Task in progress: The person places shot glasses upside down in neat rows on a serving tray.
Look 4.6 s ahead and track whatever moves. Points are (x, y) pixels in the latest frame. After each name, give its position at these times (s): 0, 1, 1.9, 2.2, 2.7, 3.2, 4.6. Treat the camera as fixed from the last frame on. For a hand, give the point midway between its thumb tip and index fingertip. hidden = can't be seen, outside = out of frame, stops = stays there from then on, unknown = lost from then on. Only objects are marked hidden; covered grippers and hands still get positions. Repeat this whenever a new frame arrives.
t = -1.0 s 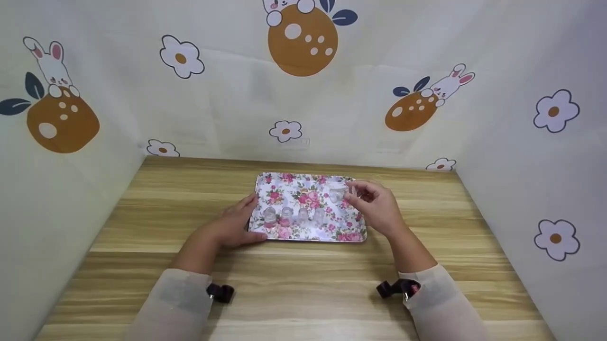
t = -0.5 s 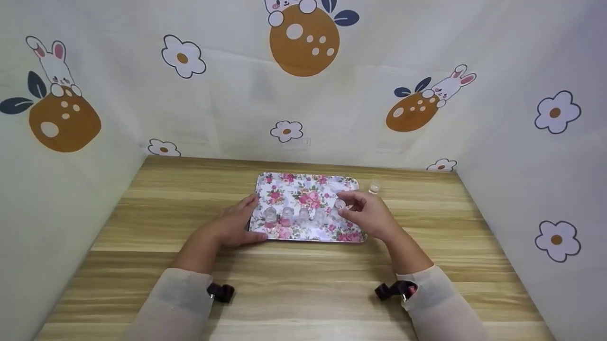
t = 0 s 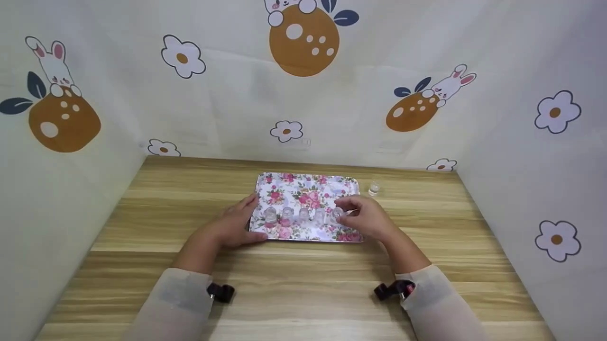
clear shot glass: (374, 190) (374, 190) (376, 189) (375, 188) (379, 175) (369, 182) (357, 203)
right hand: (333, 213) (378, 189) (370, 191) (369, 190) (369, 185) (359, 189) (350, 206)

